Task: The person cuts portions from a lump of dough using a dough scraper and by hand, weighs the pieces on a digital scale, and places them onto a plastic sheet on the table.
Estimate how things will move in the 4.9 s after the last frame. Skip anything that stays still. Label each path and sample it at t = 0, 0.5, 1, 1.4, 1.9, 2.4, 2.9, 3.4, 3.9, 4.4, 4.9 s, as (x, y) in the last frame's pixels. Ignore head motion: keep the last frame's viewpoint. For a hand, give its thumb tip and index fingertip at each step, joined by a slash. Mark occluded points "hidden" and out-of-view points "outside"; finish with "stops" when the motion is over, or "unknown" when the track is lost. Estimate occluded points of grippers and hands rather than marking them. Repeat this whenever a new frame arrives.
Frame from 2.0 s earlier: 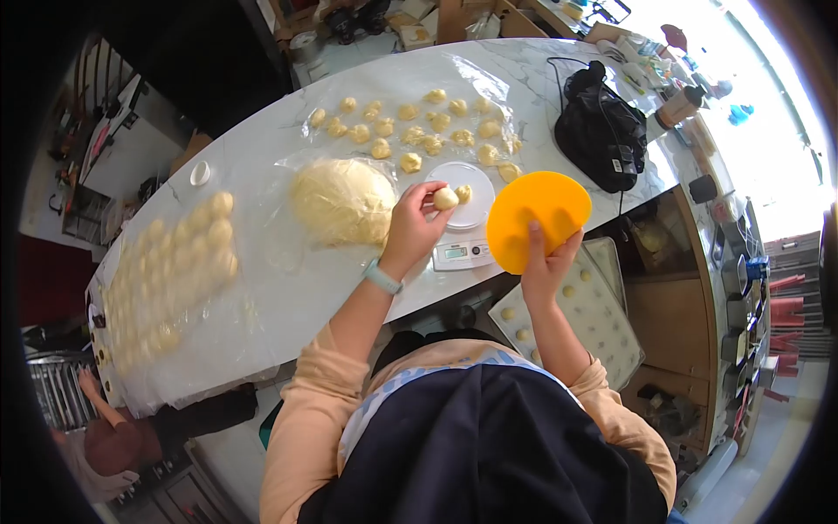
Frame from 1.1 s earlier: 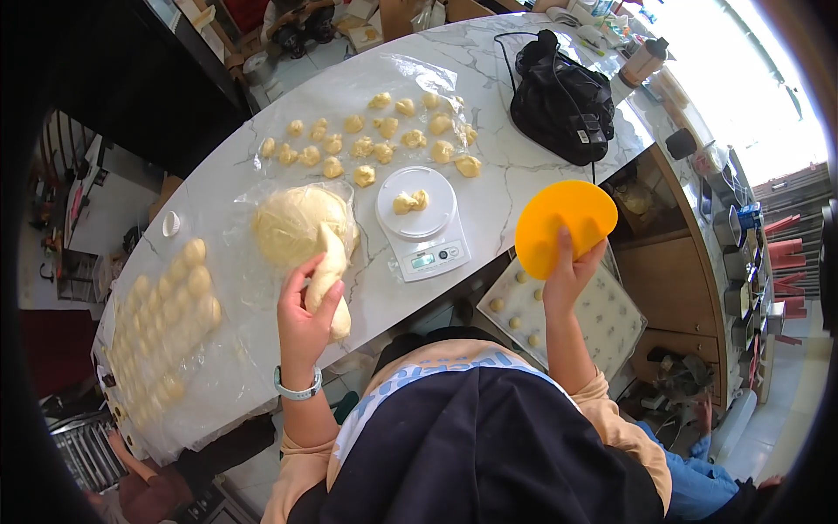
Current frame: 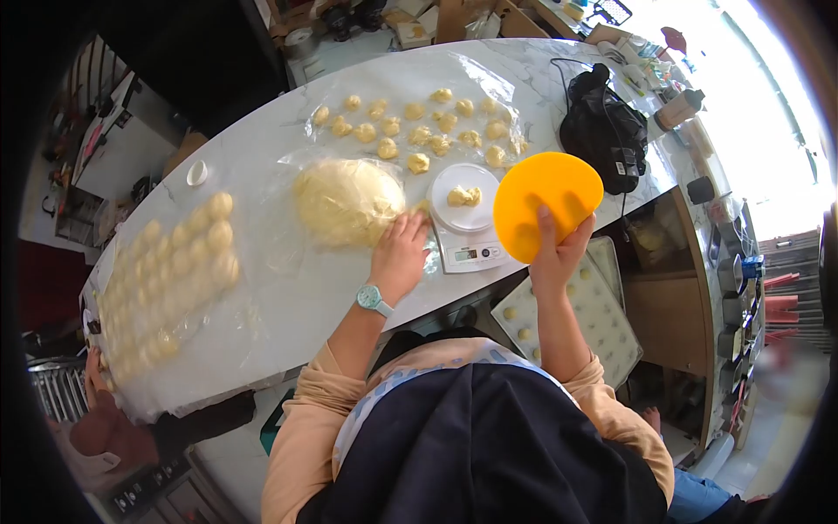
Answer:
yellow dough scraper: (546, 204) (573, 235) (467, 255) (481, 269) (562, 254) (570, 229) (561, 230) (536, 153) (545, 151) (567, 149) (496, 181)
small dough ball: (457, 196) (457, 197) (429, 283) (407, 240) (463, 186) (463, 186) (469, 188) (463, 91) (459, 39) (479, 78) hidden
clear plastic sheet: (419, 118) (419, 118) (419, 118) (419, 118) (419, 118) (419, 118) (419, 118) (419, 118) (437, 121) (423, 121) (423, 121)
left hand: (432, 250)/(430, 220) (456, 202)/(459, 183) (433, 297)/(436, 281) (427, 252)/(417, 236) (442, 261)/(438, 254) (403, 279)/(396, 275) (474, 200)/(467, 183) (466, 95)/(470, 82) (456, 35)/(458, 36) (482, 58)/(473, 43) (415, 253)/(393, 237)
right hand: (547, 209)/(570, 196) (574, 239)/(596, 230) (470, 267)/(483, 240) (479, 277)/(498, 265) (560, 257)/(578, 251) (568, 232)/(585, 226) (562, 236)/(579, 228) (553, 145)/(543, 143) (560, 149)/(553, 146) (583, 149)/(578, 145) (503, 181)/(505, 168)

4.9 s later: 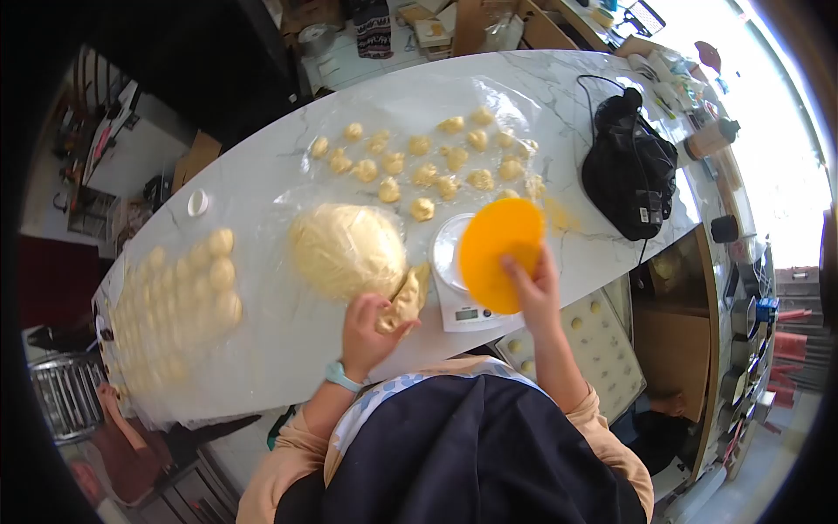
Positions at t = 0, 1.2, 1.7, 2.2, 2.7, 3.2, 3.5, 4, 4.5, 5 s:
yellow dough scraper: (500, 254) (541, 284) (558, 293) (544, 299) (544, 310) (344, 319) (425, 334) (578, 322) (612, 290) (612, 265)
long strip of dough: (406, 299) (407, 312) (407, 312) (407, 312) (390, 332) (399, 307) (403, 323) stops
tiny dough scrap: hidden hidden hidden hidden hidden hidden (398, 368) (433, 311) (473, 242) (473, 242)
left hand: (412, 320)/(389, 304) (428, 270)/(434, 250) (413, 347)/(405, 322) (418, 316)/(420, 287) (406, 353)/(380, 317) (377, 354)/(370, 346) (392, 385)/(385, 377) (444, 268)/(455, 242) (464, 244)/(477, 234) (463, 250)/(458, 240)
right hand: (508, 257)/(512, 238) (541, 292)/(559, 283) (560, 299)/(576, 290) (545, 307)/(562, 297) (543, 318)/(561, 308) (364, 340)/(367, 322) (427, 348)/(436, 337) (582, 329)/(597, 322) (617, 297)/(625, 293) (619, 268)/(624, 263)

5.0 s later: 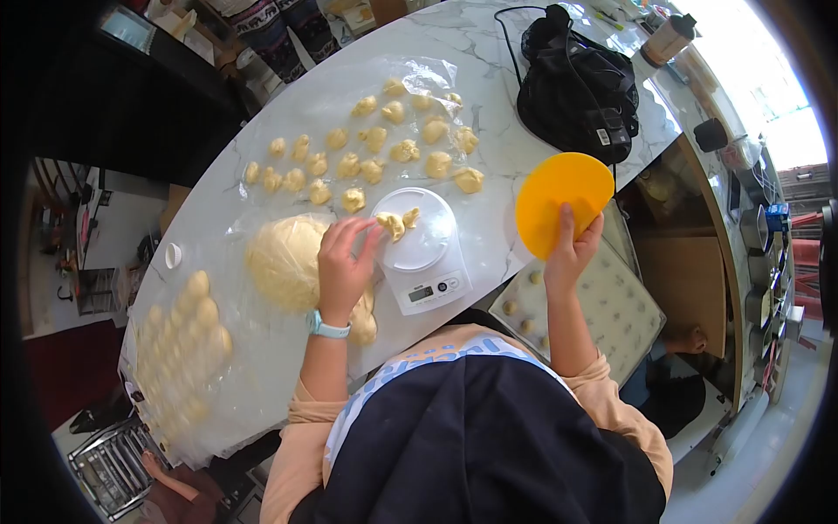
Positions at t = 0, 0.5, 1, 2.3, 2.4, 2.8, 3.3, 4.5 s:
yellow dough scraper: (563, 204) (547, 226) (379, 303) (542, 277) (547, 261) (504, 242) (377, 305) (537, 226)
tiny dough scrap: (411, 217) (404, 291) hidden (396, 254) (396, 254) (393, 278) hidden hidden
left hand: (380, 233)/(373, 225) (404, 304)/(395, 295) (373, 328)/(369, 324) (363, 317)/(357, 310) (371, 297)/(363, 288) (395, 287)/(390, 279) (370, 326)/(365, 325) (383, 260)/(381, 247)
right hand: (571, 206)/(579, 198) (550, 233)/(562, 220) (392, 327)/(397, 304) (549, 284)/(567, 271) (555, 266)/(570, 252) (505, 253)/(521, 233) (392, 324)/(398, 303) (552, 229)/(550, 216)

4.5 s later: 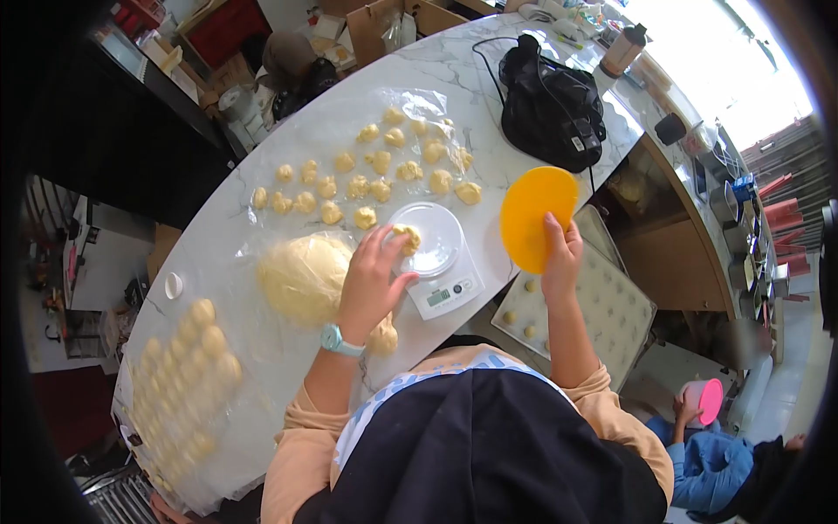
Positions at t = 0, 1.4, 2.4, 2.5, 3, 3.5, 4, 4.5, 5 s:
yellow dough scraper: (538, 217) (412, 154) (326, 354) (326, 359) (473, 272) (545, 231) (542, 223) (544, 225) (458, 266)
long strip of dough: (384, 335) (384, 335) (373, 301) (374, 301) (378, 307) (382, 312) (342, 390) (379, 321) (375, 328)
rough dough piece: (406, 240) (395, 94) hidden hidden hidden hidden hidden hidden hidden
oval dough piece: hidden hidden hidden hidden (386, 315) (423, 237) stops
clear plastic sheet: (367, 160) (332, 157) (359, 163) stops
left hand: (411, 259)/(408, 247) (270, 150)/(268, 147) (383, 363)/(362, 355) (382, 363)/(364, 356) (399, 317)/(392, 306) (392, 324)/(374, 314) (344, 405)/(315, 403) (396, 339)/(366, 314) (380, 351)/(362, 346)
right hand: (552, 216)/(547, 208) (416, 139)/(399, 139) (351, 354)/(341, 341) (356, 359)/(343, 348) (478, 277)/(485, 267) (554, 234)/(556, 227) (553, 224)/(554, 217) (555, 227)/(556, 219) (469, 266)/(471, 255)

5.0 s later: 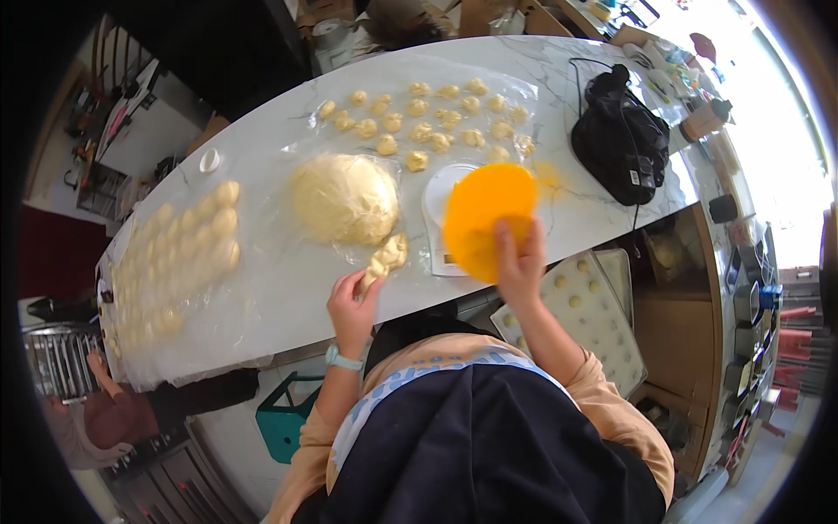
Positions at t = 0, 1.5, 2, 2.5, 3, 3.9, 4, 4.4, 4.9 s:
yellow dough scraper: (490, 221) (561, 235) (557, 220) (354, 241) (477, 234) (545, 255) (536, 249) (567, 191) (510, 76)
long strip of dough: (385, 261) (386, 249) (399, 241) stops
oval dough piece: (465, 195) (465, 195) (465, 195) (465, 195) (465, 195) (465, 195) (465, 195) (465, 199) (443, 55)
left hand: (380, 283)/(365, 272) (377, 262)/(365, 239) (399, 268)/(388, 241) (372, 285)/(364, 275) (399, 231)/(404, 235) (398, 245)/(404, 232) (405, 226)/(413, 214) (460, 205)/(471, 193) (443, 55)/(442, 45)
right hand: (500, 225)/(505, 217) (564, 241)/(581, 236) (561, 227)/(577, 222) (368, 257)/(369, 237) (479, 242)/(494, 231) (549, 264)/(564, 260) (537, 257)/(556, 251) (579, 195)/(581, 187) (521, 75)/(516, 71)

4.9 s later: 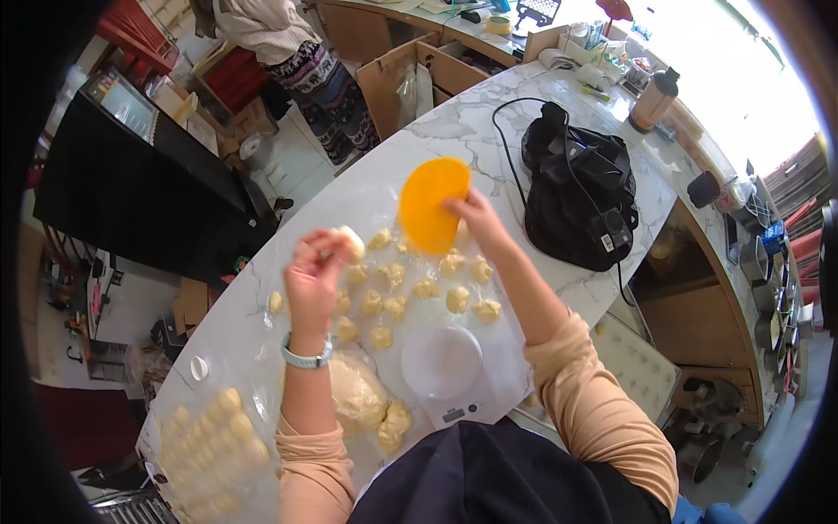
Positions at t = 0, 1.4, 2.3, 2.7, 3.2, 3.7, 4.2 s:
yellow dough scraper: (433, 206) (345, 447) (523, 421) (498, 424) (348, 458) (377, 454) (362, 463)
long strip of dough: (393, 426) (389, 420) (395, 441) (389, 432) (382, 442) (391, 432) (389, 426)
plump dough piece: hidden (392, 440) (433, 360) stops
left hand: (347, 252)/(340, 236) (395, 456)/(377, 451) (417, 384)/(407, 357) (393, 442)/(376, 442) (376, 462)/(366, 460) (391, 470)/(380, 470) (378, 468)/(369, 466)
right hand: (444, 202)/(438, 193) (363, 455)/(363, 442) (529, 433)/(539, 420) (505, 436)/(513, 423) (364, 469)/(366, 457) (393, 467)/(393, 451) (375, 473)/(375, 457)

